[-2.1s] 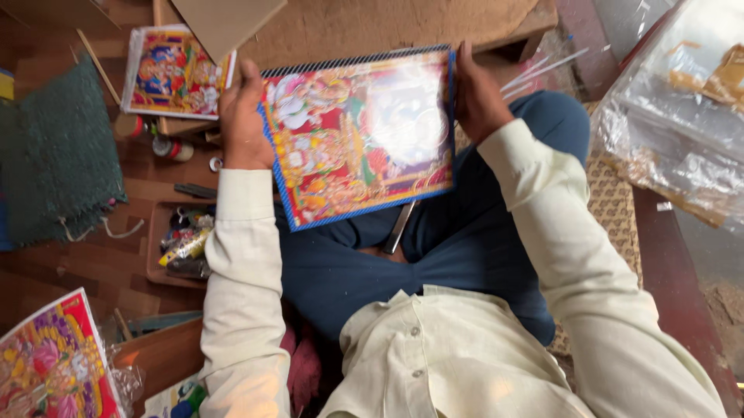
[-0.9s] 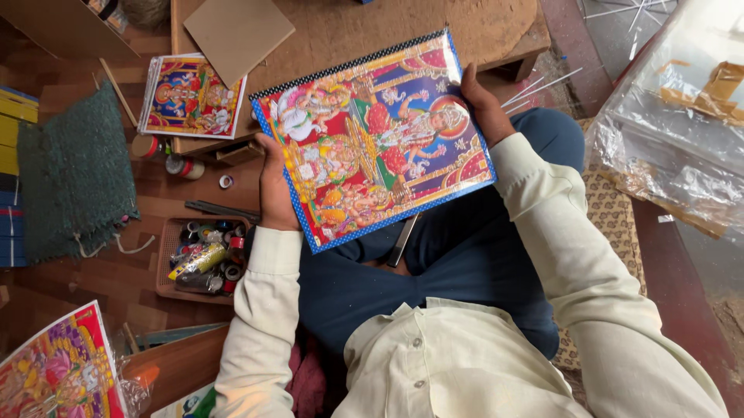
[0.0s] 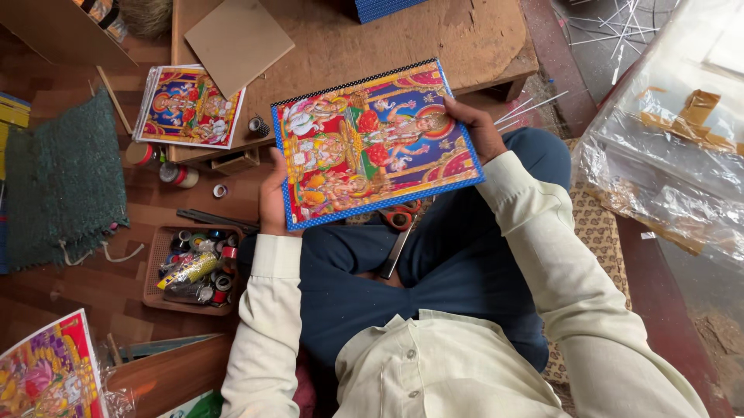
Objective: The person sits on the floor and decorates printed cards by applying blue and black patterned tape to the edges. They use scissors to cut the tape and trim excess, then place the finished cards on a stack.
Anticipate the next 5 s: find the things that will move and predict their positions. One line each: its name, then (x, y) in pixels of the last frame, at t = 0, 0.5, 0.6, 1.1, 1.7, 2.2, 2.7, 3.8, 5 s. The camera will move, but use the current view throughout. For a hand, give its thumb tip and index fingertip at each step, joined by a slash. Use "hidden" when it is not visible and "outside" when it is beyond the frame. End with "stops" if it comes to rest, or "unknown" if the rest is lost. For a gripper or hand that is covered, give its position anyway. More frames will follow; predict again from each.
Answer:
deity picture card with blue and black taped edges: (374, 144) (371, 127) (360, 127) (321, 175) (345, 154) (378, 133) (368, 130) outside (366, 85)
left hand: (271, 151)/(308, 135) (283, 143)/(302, 138) (265, 140)/(286, 136) (204, 138)/(231, 99) (217, 143)/(258, 120) (296, 166)/(310, 153) (296, 186)/(307, 175) (272, 45)/(271, 31) outside
right hand: (453, 96)/(425, 104) (452, 113)/(422, 103) (435, 135)/(417, 116) (406, 211)/(369, 198) (409, 198)/(399, 169) (463, 114)/(432, 113) (450, 124)/(444, 115) (472, 73)/(458, 77) (433, 60)/(425, 62)

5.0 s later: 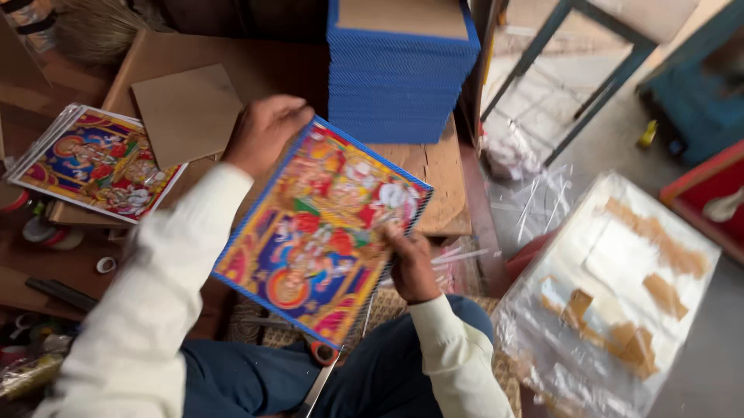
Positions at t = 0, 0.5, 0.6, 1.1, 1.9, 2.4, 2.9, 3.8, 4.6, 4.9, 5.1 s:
deity picture card with blue and black taped edges: (324, 230) outside outside (393, 12) hidden hidden hidden hidden hidden hidden hidden
plain brown backing board: (189, 114) (189, 114) (189, 114) (189, 114) (201, 129) (198, 111) (264, 232) (297, 210) stops
colourful deity print with white border: (99, 163) (99, 163) (99, 163) (99, 163) (99, 163) (99, 163) (99, 163) (99, 163) (133, 178) (85, 207) (85, 206)
bunch of deity prints: (94, 163) (94, 163) (94, 163) (94, 163) (94, 163) (94, 163) (94, 163) (94, 163) (145, 180) (88, 207) (88, 206)
left hand: (301, 118)/(295, 110) (221, 243)/(219, 240) (221, 238)/(220, 237) (225, 237)/(225, 237) (175, 127)/(189, 132) (184, 99)/(174, 102) (165, 199)/(180, 191) (154, 219)/(115, 217) (123, 216)/(112, 207) (70, 216)/(72, 215) (57, 216)/(63, 215)
right hand: (393, 226)/(383, 221) outside/(440, 2) outside (421, 87)/(418, 97) (307, 251)/(306, 256) (306, 246)/(304, 251) (361, 208)/(332, 214) (329, 247)/(321, 254) (299, 284)/(297, 290) (295, 287)/(296, 294) (292, 290)/(294, 297)

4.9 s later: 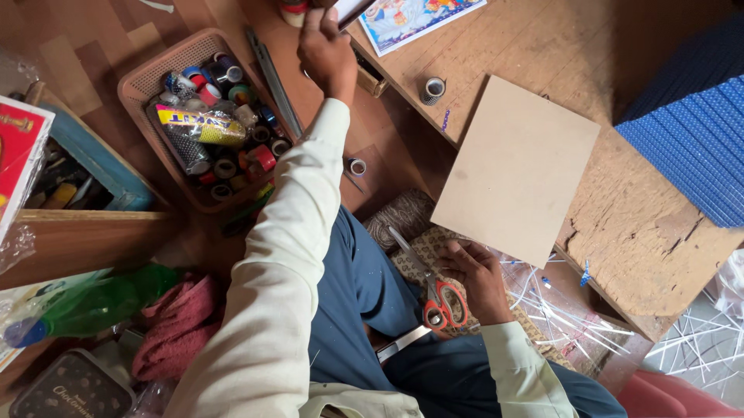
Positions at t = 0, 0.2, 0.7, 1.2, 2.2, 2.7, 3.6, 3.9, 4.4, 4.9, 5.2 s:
colourful deity print with white border: (352, 8) (353, 7) (341, 4) (400, 12) (412, 13) outside outside outside (413, 19) (410, 16) (419, 38)
bunch of deity prints: (355, 10) (355, 9) (342, 5) (405, 31) (417, 30) (398, 23) outside outside outside outside outside
left hand: (332, 6)/(333, 6) outside (323, 1)/(327, 1) (372, 29)/(365, 32) (378, 47)/(384, 43) (385, 36)/(383, 36) (383, 40)/(383, 41) (372, 25)/(375, 26) (369, 26)/(371, 22) (372, 33)/(370, 27) (381, 40)/(386, 31)
right hand: (456, 244)/(446, 245) (453, 246)/(443, 247) (447, 248)/(440, 245) (440, 250)/(437, 244) (438, 250)/(437, 244) (444, 113)/(438, 110) (419, 32)/(427, 32) (448, 56)/(450, 48) (533, 163)/(510, 162) (456, 75)/(448, 82) (463, 119)/(454, 123)

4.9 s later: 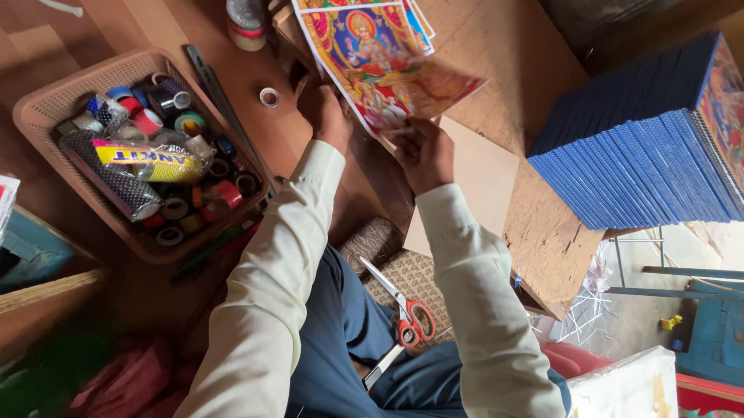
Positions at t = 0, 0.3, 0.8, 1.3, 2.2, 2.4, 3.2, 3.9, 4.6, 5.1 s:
colourful deity print with white border: (384, 67) (390, 86) (400, 96) (488, 204) (451, 212) (453, 215) (426, 221) (429, 216) (429, 229) (428, 232)
bunch of deity prints: (355, 9) (362, 18) (360, 54) (360, 54) (360, 54) (360, 54) (360, 54) hidden hidden hidden
orange-handled scissors: (405, 309) (405, 309) (405, 309) (405, 309) (403, 313) (399, 311) (536, 362) (499, 350) (452, 352) (442, 351)
left hand: (330, 69)/(328, 64) (339, 77)/(343, 69) (332, 62)/(336, 53) (335, 91)/(322, 78) (394, 234)/(389, 228) (394, 237)/(391, 231) (484, 163)/(491, 154) (420, 283)/(418, 279) (440, 285)/(437, 276) (439, 287)/(438, 279)
right hand: (417, 119)/(408, 123) (422, 156)/(413, 159) (406, 180)/(407, 156) (463, 269)/(456, 269) (409, 339)/(418, 321) (402, 331)/(416, 320) (521, 390)/(529, 356) (499, 363)/(482, 345) (459, 367)/(431, 345) (438, 359)/(423, 342)

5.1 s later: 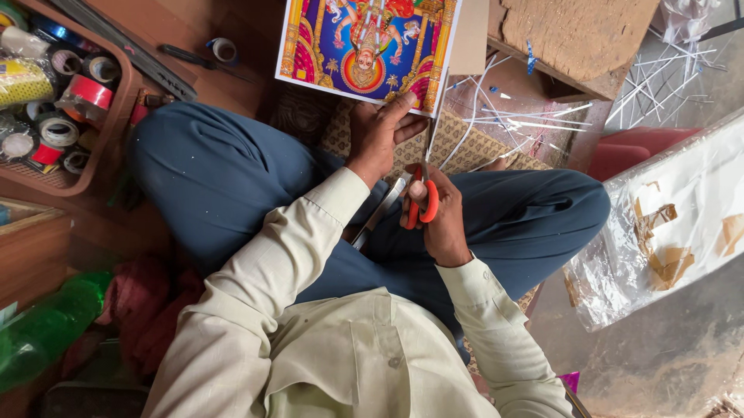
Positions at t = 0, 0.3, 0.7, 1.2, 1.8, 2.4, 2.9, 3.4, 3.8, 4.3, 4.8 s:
colourful deity print with white border: (372, 26) (372, 26) (372, 25) (373, 26) (391, 33) (401, 38) (407, 49) (407, 44) stops
orange-handled scissors: (425, 172) (425, 170) (425, 169) (424, 172) (433, 166) (435, 171) (444, 163) (445, 158) (451, 143) (451, 138) (457, 133)
left hand: (410, 97)/(411, 88) (409, 98)/(410, 88) (410, 100)/(411, 92) (410, 101)/(411, 94) (419, 113)/(420, 106) (422, 121)/(425, 115) (425, 136)/(422, 122) (424, 138)/(423, 119) (421, 140)/(418, 118) stops
right hand: (414, 182)/(406, 169) (412, 180)/(405, 168) (411, 180)/(405, 169) (407, 183)/(405, 170) (418, 172)/(415, 162) (422, 169)/(418, 160) (436, 157)/(428, 163) (440, 150)/(430, 161) (447, 134)/(433, 147) (446, 131)/(434, 143) (450, 121)/(441, 132)

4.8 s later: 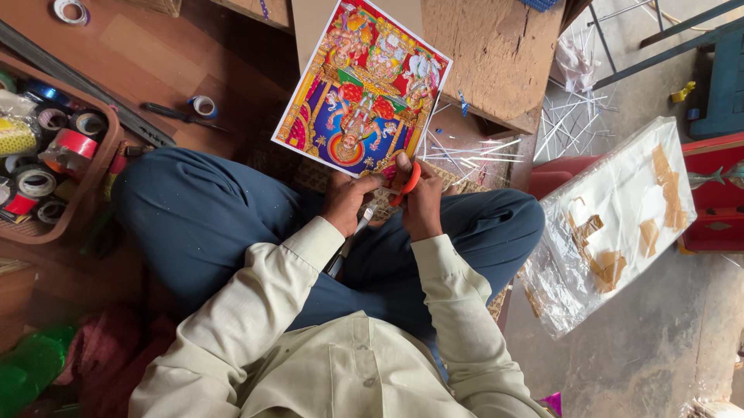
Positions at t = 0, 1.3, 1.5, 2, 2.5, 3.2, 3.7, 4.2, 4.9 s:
colourful deity print with white border: (363, 95) (355, 111) (346, 103) (363, 62) (362, 52) (363, 31) (368, 27) (369, 33) (482, 113)
orange-handled scissors: (412, 165) (421, 145) (425, 150) (395, 189) stops
left hand: (380, 177)/(380, 159) (367, 192)/(368, 179) (361, 187)/(360, 176) (292, 98)/(290, 69) outside (318, 128)/(321, 90) (321, 124)/(318, 88) (313, 128)/(309, 91) (493, 246)/(515, 234)
right hand: (404, 155)/(399, 166) (412, 141)/(404, 147) (417, 143)/(408, 156) (385, 191)/(377, 186) (391, 159)/(416, 98) (404, 126)/(409, 98) (405, 122)/(415, 92) (399, 111)/(397, 101) (509, 265)/(507, 263)

